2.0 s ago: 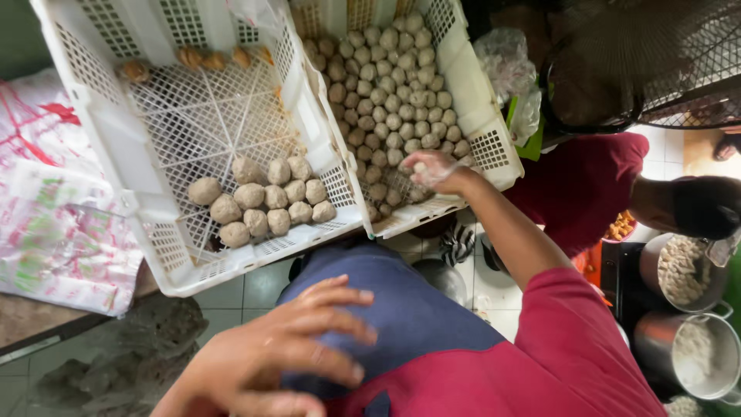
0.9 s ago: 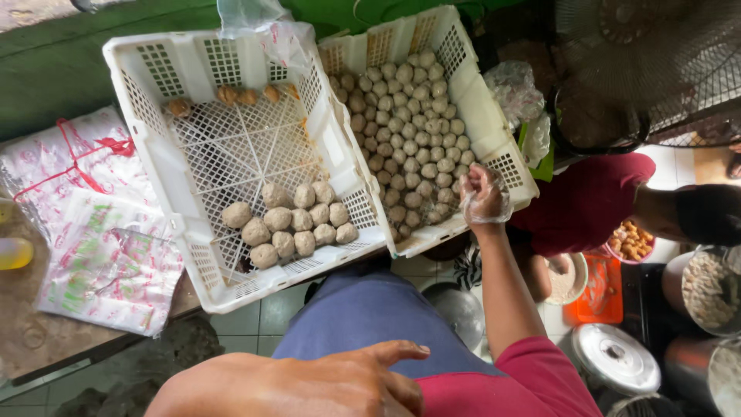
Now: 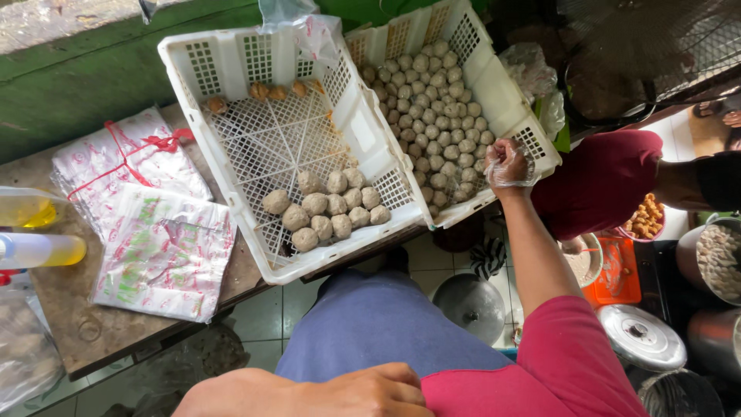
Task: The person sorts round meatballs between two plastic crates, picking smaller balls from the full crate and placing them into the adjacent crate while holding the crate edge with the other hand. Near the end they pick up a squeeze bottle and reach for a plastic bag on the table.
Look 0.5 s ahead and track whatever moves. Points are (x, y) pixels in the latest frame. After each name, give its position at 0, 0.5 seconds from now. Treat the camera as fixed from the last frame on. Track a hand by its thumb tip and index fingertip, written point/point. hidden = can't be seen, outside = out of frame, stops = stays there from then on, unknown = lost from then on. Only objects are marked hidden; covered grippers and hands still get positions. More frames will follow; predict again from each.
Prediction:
left hand: outside outside/(403, 392)
right hand: (484, 140)/(494, 135) (497, 128)/(507, 125)

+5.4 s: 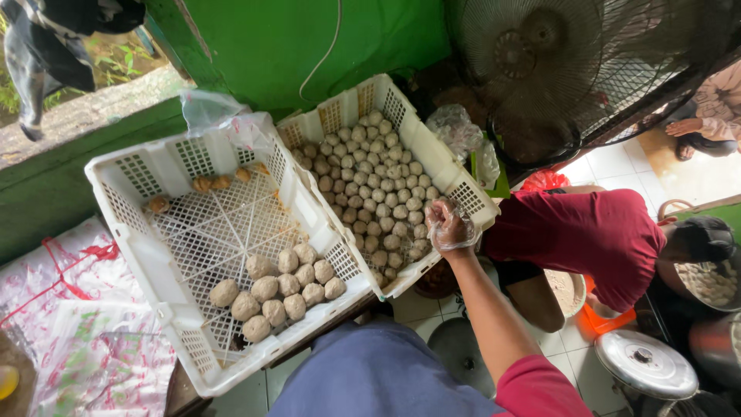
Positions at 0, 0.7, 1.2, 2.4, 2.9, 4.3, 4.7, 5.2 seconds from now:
left hand: outside outside (298, 280)/(258, 251) (332, 241)/(311, 237) (329, 277)/(307, 267) (326, 319)/(306, 296) (329, 311)/(307, 288) (339, 300)/(317, 276)
right hand: (425, 208)/(432, 203) (430, 211)/(437, 204) (427, 210)/(429, 194) (348, 105)/(354, 98) (345, 192)/(334, 177) (403, 232)/(411, 224) (406, 227)/(413, 219) (411, 219)/(417, 213)

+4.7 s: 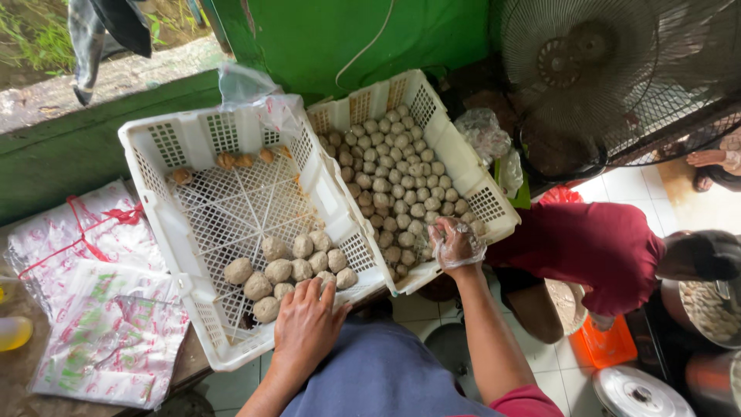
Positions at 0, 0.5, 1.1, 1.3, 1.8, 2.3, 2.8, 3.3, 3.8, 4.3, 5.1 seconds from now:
left hand: (348, 307)/(328, 280) (359, 296)/(339, 269) (354, 271)/(335, 256) (354, 263)/(335, 249) (364, 241)/(344, 230) (362, 230)/(340, 218) (352, 250)/(332, 238) (356, 261)/(339, 249) (362, 258)/(344, 246) (365, 251)/(345, 240) (363, 251)/(344, 241)
right hand: (430, 229)/(438, 222) (436, 221)/(443, 215) (438, 219)/(444, 212) (422, 219)/(424, 201) (336, 133)/(329, 111) (359, 129)/(354, 111) (462, 182)/(456, 166) (464, 206)/(469, 194) (471, 200)/(478, 191) (471, 198)/(478, 189) (467, 203)/(472, 192)

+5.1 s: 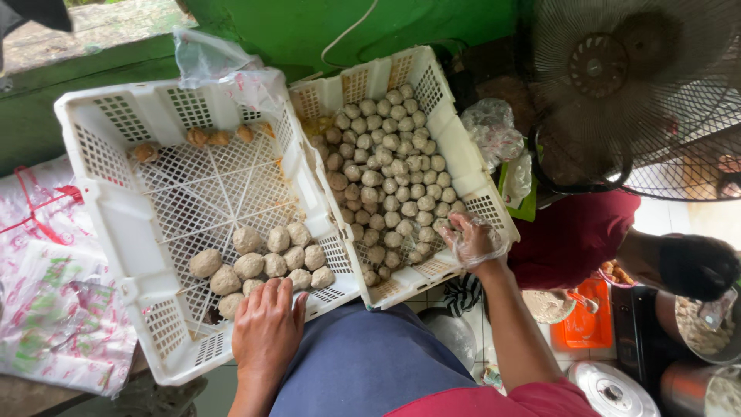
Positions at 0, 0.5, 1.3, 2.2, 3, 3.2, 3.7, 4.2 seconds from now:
left hand: (304, 295)/(284, 280) (305, 293)/(285, 279) (299, 287)/(275, 277) (305, 280)/(281, 271) (310, 279)/(284, 266) (312, 281)/(287, 268) (310, 336)/(301, 317) (299, 349)/(294, 337)
right hand: (442, 231)/(450, 219) (349, 133)/(347, 131) (330, 126)/(331, 115) (317, 111)/(327, 112) (371, 127)/(371, 117) (369, 158)/(366, 143) (427, 254)/(429, 230) (429, 265)/(436, 256)

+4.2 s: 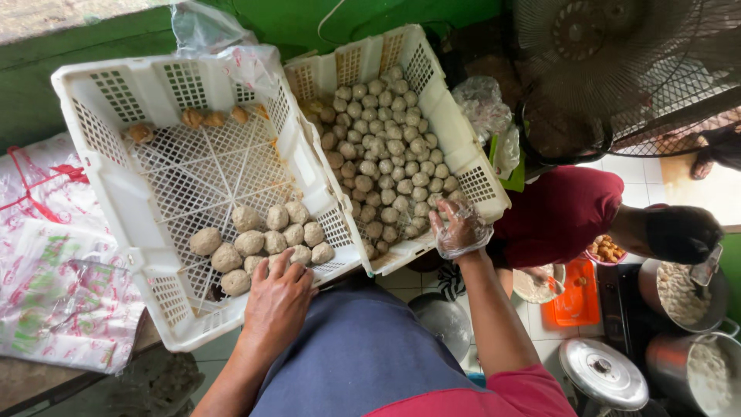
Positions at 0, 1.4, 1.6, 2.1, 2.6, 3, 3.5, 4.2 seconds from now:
left hand: (312, 287)/(307, 277) (348, 273)/(342, 268) (347, 274)/(341, 265) (190, 243)/(128, 231) (150, 274)/(110, 253) (170, 263)/(120, 246) (328, 262)/(312, 233) (336, 255)/(315, 240)
right hand: (431, 213)/(438, 204) (400, 135)/(394, 119) (396, 98)/(391, 71) (392, 197)/(386, 171) (390, 224)/(389, 203) (386, 222)/(381, 203) (338, 130)/(331, 116) (357, 133)/(358, 131)

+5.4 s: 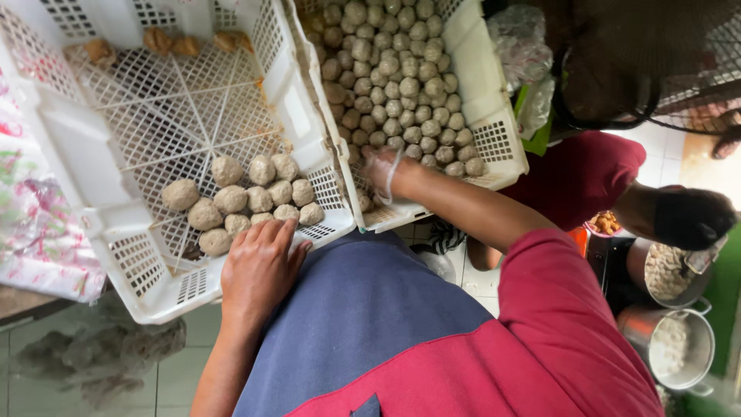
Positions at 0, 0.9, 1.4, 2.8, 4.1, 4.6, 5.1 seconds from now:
small grey meatball: hidden hidden hidden hidden (437, 150) (461, 115) hidden
left hand: (307, 245)/(291, 220) (250, 287)/(241, 261) (270, 268)/(256, 241) (324, 217)/(298, 203) (308, 223)/(284, 210) stops
right hand: (383, 182)/(375, 174) (436, 154)/(437, 149) (413, 175)/(412, 166) (407, 165)/(400, 158) (434, 161)/(426, 143) (456, 117)/(454, 103) (356, 115)/(345, 99)

